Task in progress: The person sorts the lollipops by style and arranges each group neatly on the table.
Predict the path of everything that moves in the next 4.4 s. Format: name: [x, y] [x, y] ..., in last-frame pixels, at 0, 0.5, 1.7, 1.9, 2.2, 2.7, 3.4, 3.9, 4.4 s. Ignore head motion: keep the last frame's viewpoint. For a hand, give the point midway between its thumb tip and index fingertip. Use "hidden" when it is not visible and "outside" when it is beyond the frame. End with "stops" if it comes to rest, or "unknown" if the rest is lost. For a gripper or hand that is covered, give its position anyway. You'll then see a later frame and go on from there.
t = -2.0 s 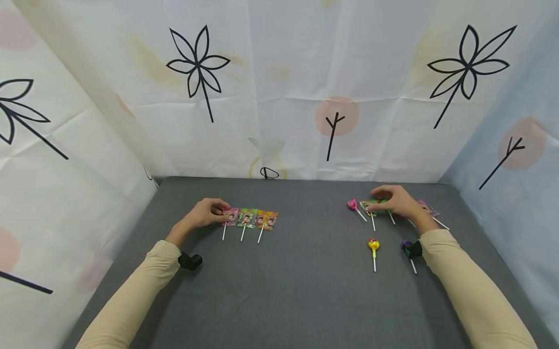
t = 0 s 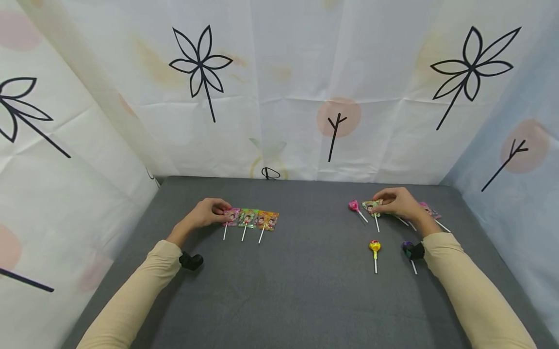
flat lollipop in green wrapper: [373, 209] [375, 204] [357, 208] [351, 211] [337, 217] [315, 222] [299, 223] [288, 223] [287, 223]
right hand: [373, 207] [376, 198] [362, 201] [355, 205] [342, 213] [319, 218] [303, 218] [291, 217] [289, 218]

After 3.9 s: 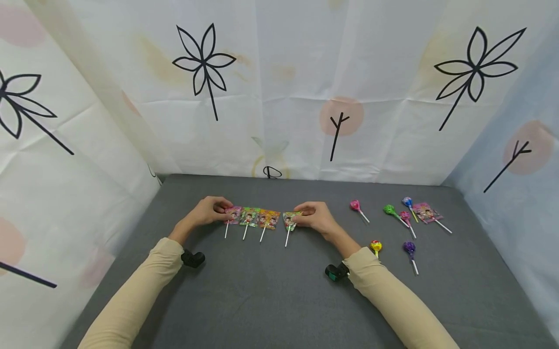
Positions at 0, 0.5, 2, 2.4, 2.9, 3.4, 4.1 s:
right hand: [293, 217] [291, 217] [290, 218] [296, 211] [329, 208] [372, 213] [417, 217]

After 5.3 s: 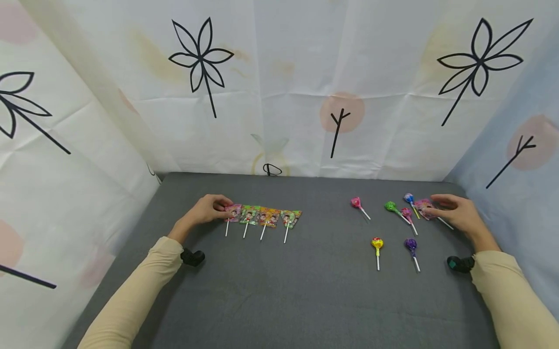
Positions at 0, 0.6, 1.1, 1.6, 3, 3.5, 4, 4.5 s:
flat lollipop in pink wrapper: [426, 209] [427, 208] [429, 210] [432, 211] [438, 208] [421, 207] [400, 209] [381, 214]
right hand: [430, 205] [428, 207] [430, 208] [435, 207] [444, 205] [426, 205] [404, 204] [385, 208]

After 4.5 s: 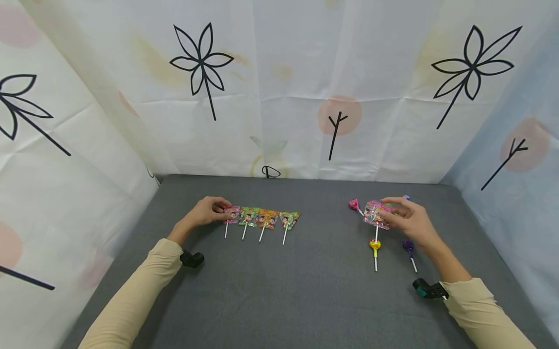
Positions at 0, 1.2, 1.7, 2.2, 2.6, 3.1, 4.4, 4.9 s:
flat lollipop in pink wrapper: [378, 215] [320, 225] [313, 226] stops
right hand: [382, 209] [322, 220] [313, 220] [311, 221] [311, 220] [332, 207] [374, 235] [373, 240]

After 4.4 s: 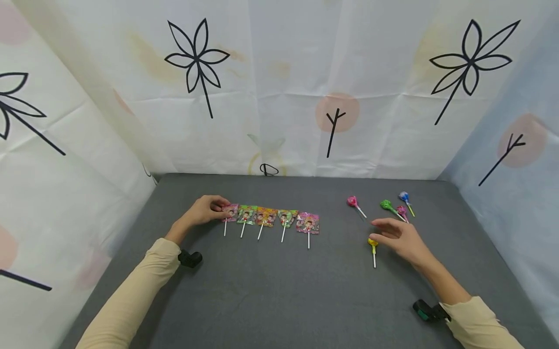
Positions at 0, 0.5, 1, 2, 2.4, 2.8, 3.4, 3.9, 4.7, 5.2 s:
yellow round lollipop: [373, 246] [373, 245] [374, 245] [307, 240] [264, 251] [242, 257] [221, 259] stops
right hand: [372, 232] [372, 237] [370, 241] [304, 236] [262, 247] [240, 252] [220, 255] [217, 254] [216, 255] [226, 250]

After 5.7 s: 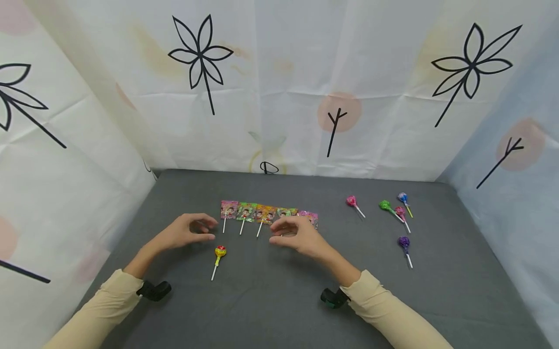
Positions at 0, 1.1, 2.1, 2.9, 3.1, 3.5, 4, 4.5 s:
purple round lollipop: [405, 247] [405, 247] [405, 247] [404, 244] [397, 242] [370, 244] [332, 250] [296, 258]
left hand: [212, 233] [220, 253] stops
right hand: [269, 237] [359, 241] [409, 239] [401, 240] [395, 237] [369, 241] [330, 247] [293, 255]

